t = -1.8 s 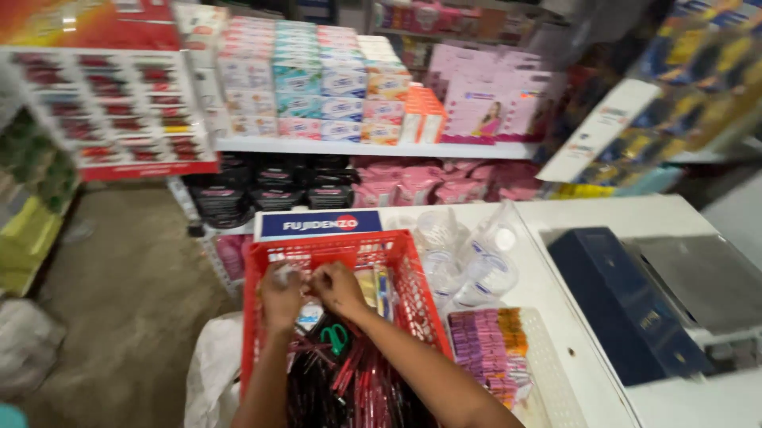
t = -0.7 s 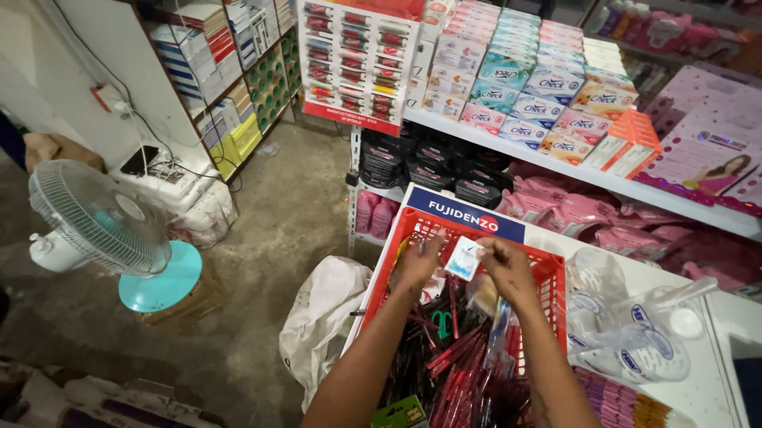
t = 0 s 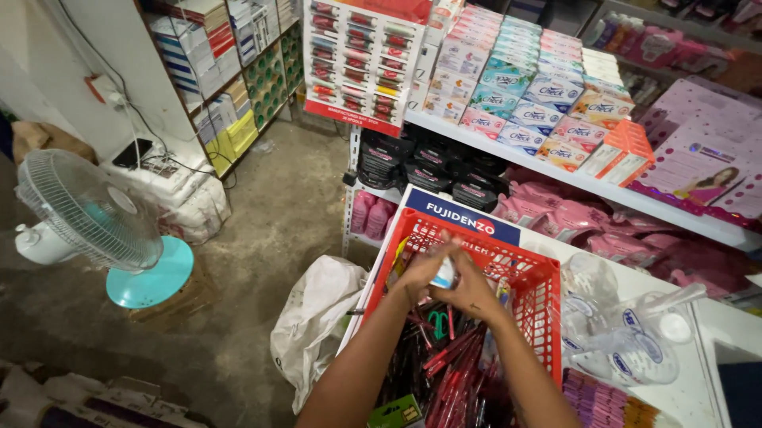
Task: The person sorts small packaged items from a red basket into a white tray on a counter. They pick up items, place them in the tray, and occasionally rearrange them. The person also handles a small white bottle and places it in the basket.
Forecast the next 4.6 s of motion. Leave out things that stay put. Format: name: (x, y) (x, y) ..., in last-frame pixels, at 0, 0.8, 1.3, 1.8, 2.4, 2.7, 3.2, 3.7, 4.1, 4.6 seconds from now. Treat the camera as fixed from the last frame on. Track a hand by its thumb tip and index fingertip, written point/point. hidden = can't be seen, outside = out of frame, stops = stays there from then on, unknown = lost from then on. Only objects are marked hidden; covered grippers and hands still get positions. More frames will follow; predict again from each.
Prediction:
stack of small white sachets: (444, 272) (423, 253) (427, 252) (447, 270) (428, 253) (424, 256) (431, 268) (446, 275) (454, 271) (420, 245)
white and blue sachet: (444, 273) (428, 256) hidden hidden hidden hidden hidden hidden hidden hidden
left hand: (457, 239)/(461, 252) (420, 221)/(431, 232) (431, 224)/(435, 231) (443, 234)/(459, 253) (440, 237)/(434, 237) (420, 229)/(427, 235) (432, 238)/(438, 248) (447, 243)/(461, 261) (461, 253)/(461, 255) (439, 240)/(431, 231)
right hand: (430, 292)/(445, 233) (424, 307)/(414, 287) (436, 282)/(448, 272) (450, 249)/(458, 262) (430, 284)/(433, 282) (451, 270)/(450, 260) (440, 311)/(437, 302) (456, 277)/(459, 236) (440, 289)/(463, 228) (441, 280)/(445, 277)

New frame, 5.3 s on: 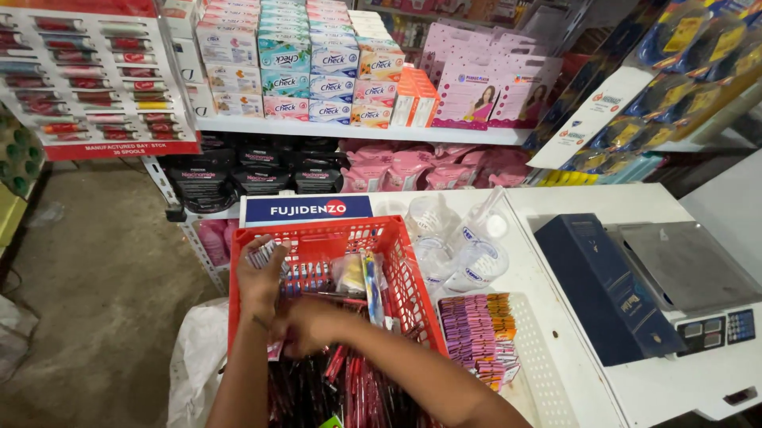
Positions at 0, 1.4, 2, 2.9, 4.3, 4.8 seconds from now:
stack of small white sachets: (264, 254) (336, 275) (575, 366) (530, 384) (535, 390) (548, 418)
left hand: (284, 245)/(270, 238) (325, 244)/(350, 248) (583, 379)/(555, 332) (533, 415)/(513, 403) unknown
right hand: (285, 350)/(277, 343) (330, 312)/(325, 256) (573, 402)/(560, 355) (545, 396)/(531, 367) (549, 376)/(540, 369) (499, 353)/(498, 347)

